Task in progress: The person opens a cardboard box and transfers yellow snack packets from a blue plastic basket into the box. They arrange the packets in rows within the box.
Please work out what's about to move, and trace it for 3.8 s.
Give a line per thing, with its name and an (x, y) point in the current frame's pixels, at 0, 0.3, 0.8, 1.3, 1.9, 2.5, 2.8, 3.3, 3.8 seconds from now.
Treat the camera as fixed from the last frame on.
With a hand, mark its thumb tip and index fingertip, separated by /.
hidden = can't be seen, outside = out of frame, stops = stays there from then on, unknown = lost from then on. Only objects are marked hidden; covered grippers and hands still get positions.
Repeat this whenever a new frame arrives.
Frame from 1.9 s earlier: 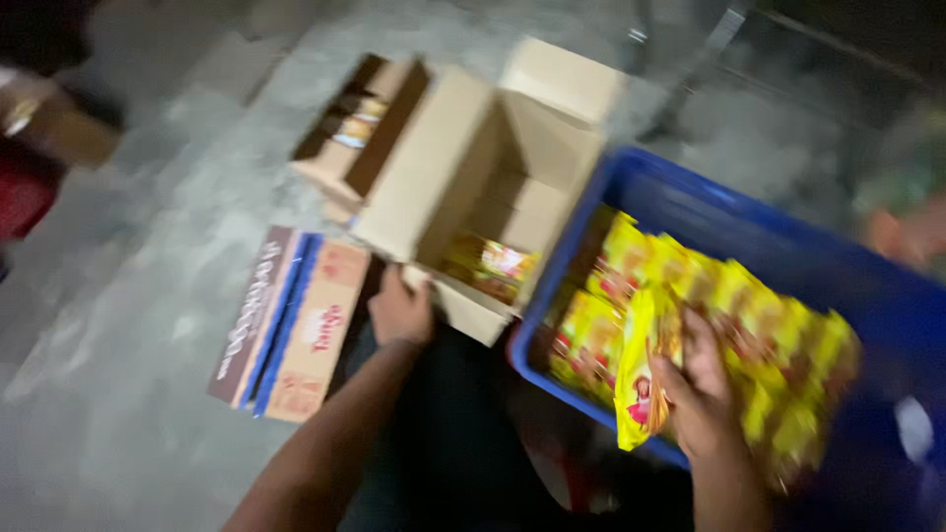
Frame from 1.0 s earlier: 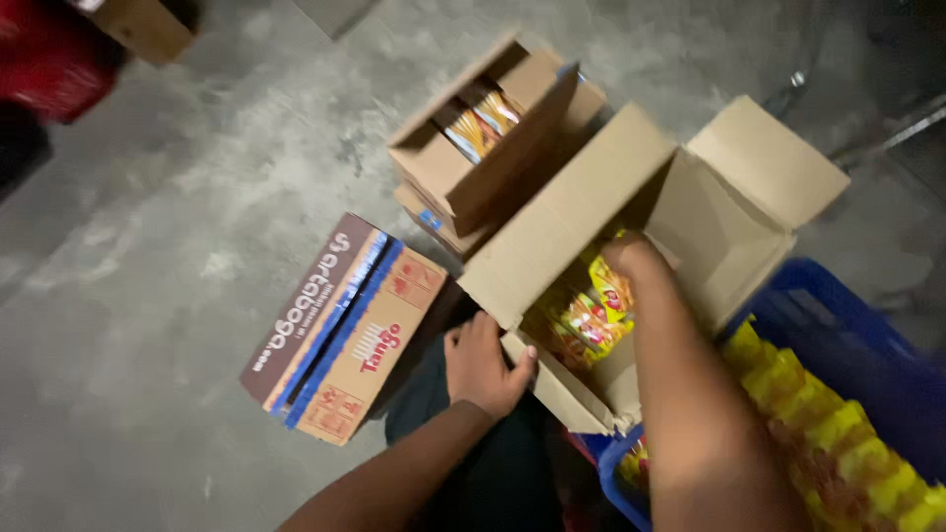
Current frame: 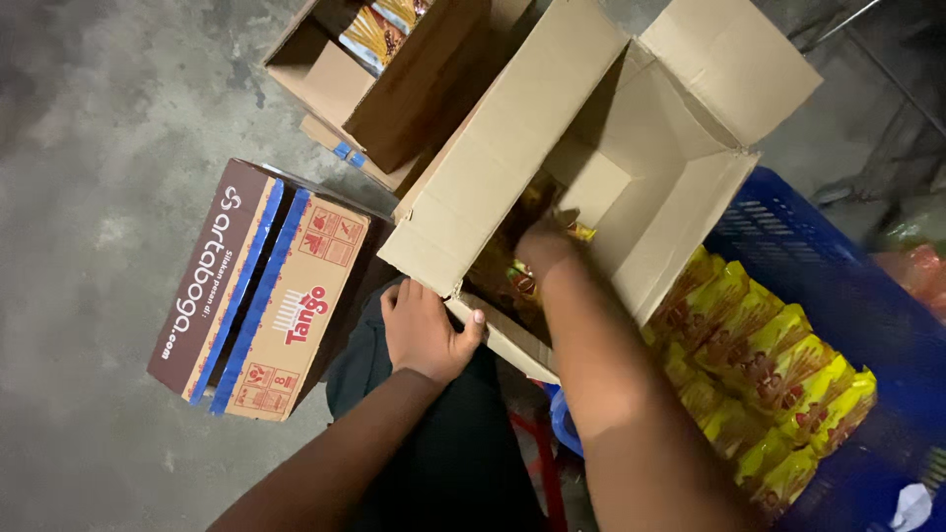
bunch of yellow snack packets: (562, 236) (564, 235) (544, 224) (549, 229) (558, 237) (558, 237) hidden hidden hidden
left hand: (475, 318)/(447, 287) (474, 320)/(448, 282) (478, 314)/(442, 264) (478, 313)/(444, 273) (470, 298)/(440, 279) (439, 287)/(422, 267) (435, 286)/(424, 254) (434, 282)/(423, 260) (442, 294)/(432, 266)
right hand: (537, 239)/(550, 224) (526, 254)/(542, 233) (529, 258)/(553, 221) (520, 260)/(523, 260) (658, 364)/(631, 328) (752, 506)/(736, 485) (804, 496)/(791, 481) (750, 469)/(742, 449) (745, 467)/(774, 443)

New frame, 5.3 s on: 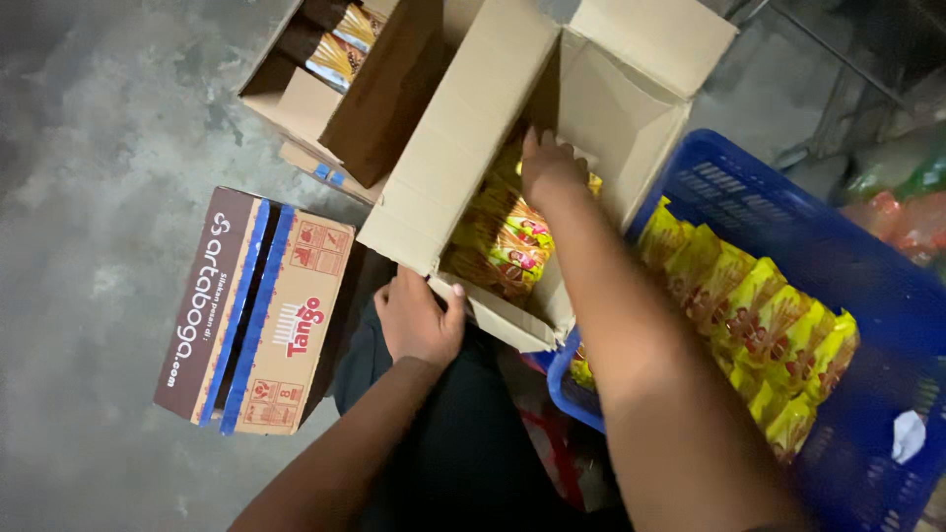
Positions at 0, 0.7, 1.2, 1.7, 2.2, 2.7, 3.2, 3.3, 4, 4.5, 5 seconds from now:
bunch of yellow snack packets: (559, 174) (548, 201) (550, 200) (546, 192) (560, 194) stops
bunch of yellow snack packets: (684, 383) (684, 383) (684, 383) (684, 383) (684, 383) (684, 383) (684, 383) (684, 383) (690, 389) (735, 386) (720, 419)
left hand: (456, 295)/(427, 264) (464, 304)/(436, 278) (455, 304)/(430, 278) (455, 299)/(426, 277) (453, 285)/(423, 272) (425, 276)/(407, 276) (421, 275)/(413, 269) (419, 275)/(407, 268) (424, 279)/(406, 270) (431, 285)/(415, 270) (449, 289)/(425, 279)
right hand: (540, 197)/(535, 133) (530, 190)/(550, 168) (520, 194)/(549, 170) (505, 213)/(530, 180) (514, 300)/(511, 306) (791, 490)/(775, 492) (765, 419)/(756, 426) (729, 415)/(710, 403) (707, 418)/(697, 389) (760, 394)/(770, 377) (709, 413)/(720, 374)

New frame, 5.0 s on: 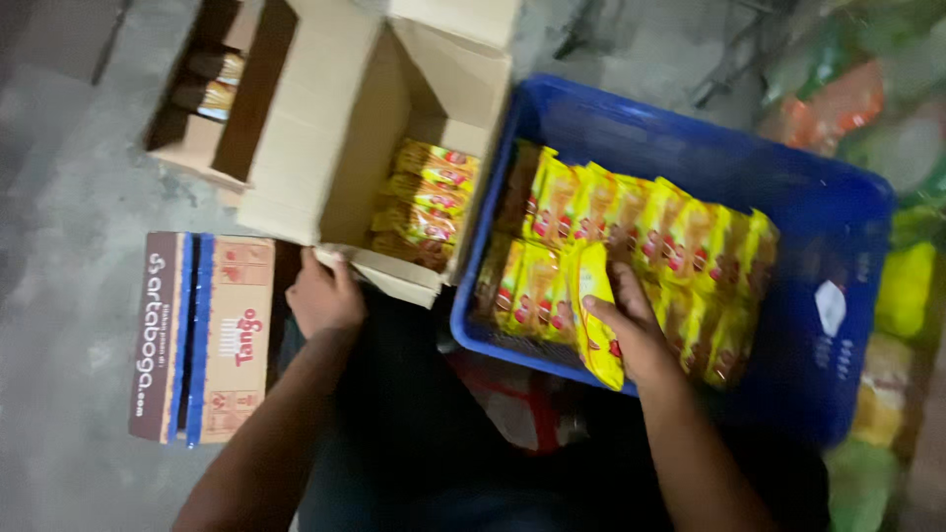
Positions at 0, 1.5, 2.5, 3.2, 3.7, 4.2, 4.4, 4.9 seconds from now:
bunch of yellow snack packets: (597, 315) (447, 143) (449, 136) (445, 128) stops
bunch of yellow snack packets: (567, 293) (567, 293) (567, 293) (567, 293) (567, 293) (567, 293) (570, 294) (600, 307)
left hand: (339, 262)/(324, 261) (363, 282)/(346, 271) (363, 275)/(344, 270) (353, 254)/(332, 257) (328, 255)/(327, 254) (315, 258)/(313, 256) (312, 258)/(309, 256) (318, 259)/(315, 250)
right hand: (580, 309)/(593, 276) (451, 155)/(449, 122) (414, 162)/(454, 129) (459, 262)/(463, 271) (640, 359)/(637, 364) (608, 330)/(594, 317) (593, 337)/(577, 306) (619, 340)/(614, 336)

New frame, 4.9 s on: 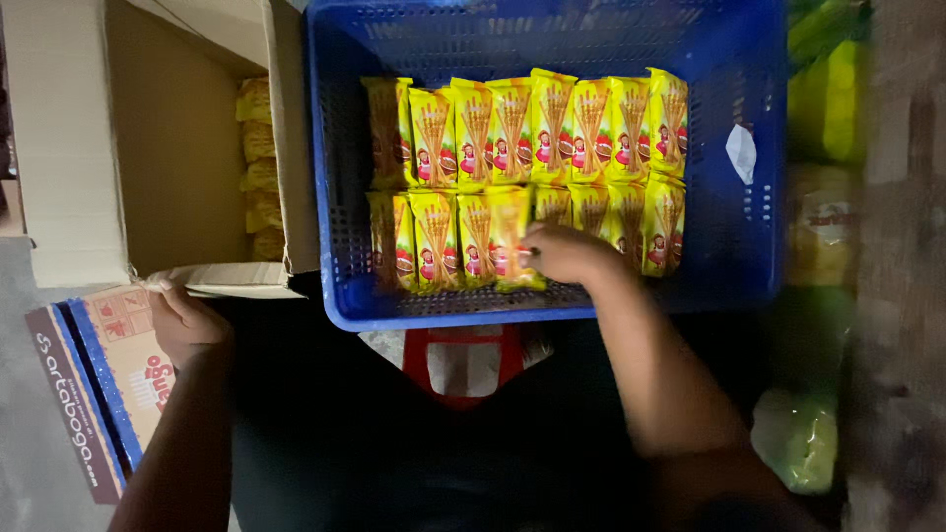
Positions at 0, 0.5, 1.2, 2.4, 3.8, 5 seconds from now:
bunch of yellow snack packets: (511, 236) (518, 235) (541, 222) (239, 183) (277, 177) (262, 178)
left hand: (166, 292)/(176, 281) (166, 291)/(181, 284) (165, 289)/(182, 282) (217, 280)/(206, 273) (212, 285)/(215, 284) (218, 290)/(213, 279)
right hand: (526, 267)/(526, 264) (527, 262)/(554, 200) (554, 257)/(567, 198) (258, 200)/(248, 145) (277, 235)/(294, 229) (223, 299)/(242, 276)

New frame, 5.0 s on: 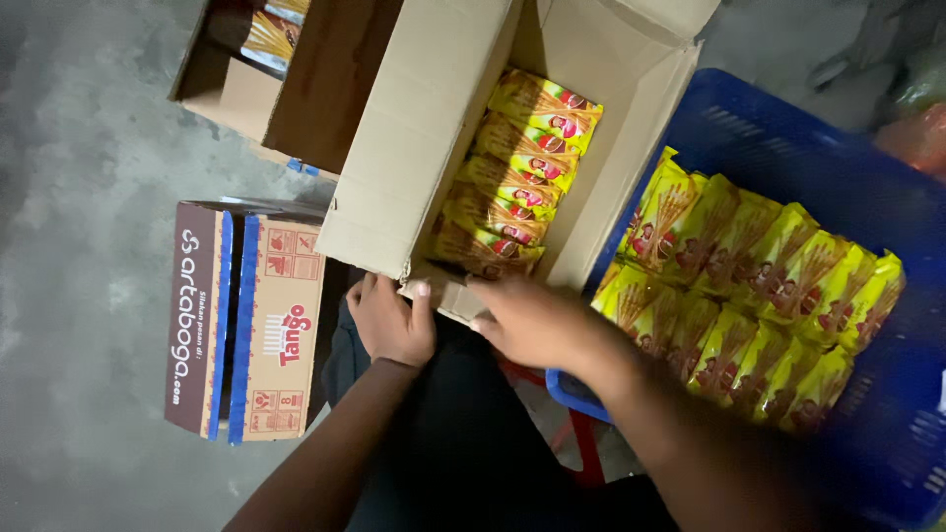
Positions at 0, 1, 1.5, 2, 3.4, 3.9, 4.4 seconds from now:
bunch of yellow snack packets: (630, 326) (630, 326) (630, 326) (630, 326) (630, 326) (704, 357) (686, 343)
left hand: (419, 292)/(400, 266) (419, 297)/(413, 296) (426, 294)/(412, 273) (423, 291)/(406, 280) (393, 285)/(387, 277) (387, 281)/(378, 267) (377, 281)/(380, 291)
right hand: (473, 338)/(476, 306) (494, 280)/(485, 281) (493, 285)/(507, 278) (480, 258)/(478, 254) (638, 389)/(614, 363) (736, 404)/(714, 390) (687, 389)/(710, 331)

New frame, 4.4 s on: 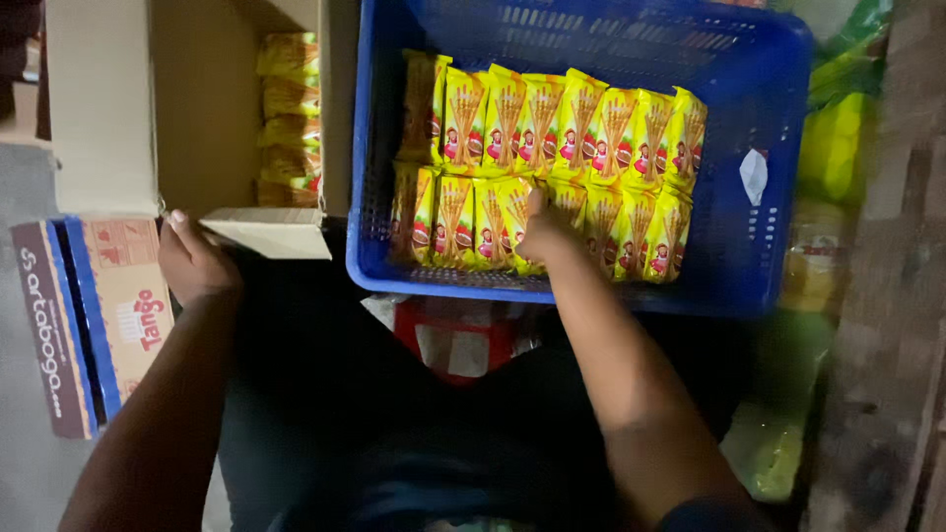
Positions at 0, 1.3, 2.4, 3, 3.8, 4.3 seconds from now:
bunch of yellow snack packets: (519, 222) (307, 144) (306, 133) (291, 157) stops
left hand: (174, 226)/(200, 245) (225, 221)/(229, 222) (237, 228)/(235, 221) (224, 224)/(232, 226) (189, 219)/(202, 227) (177, 218)/(197, 225)
right hand: (528, 260)/(536, 205) (313, 164)/(303, 127) (295, 195)/(302, 162) (250, 146)/(251, 136) (458, 245)/(448, 225) (438, 271)/(420, 257)

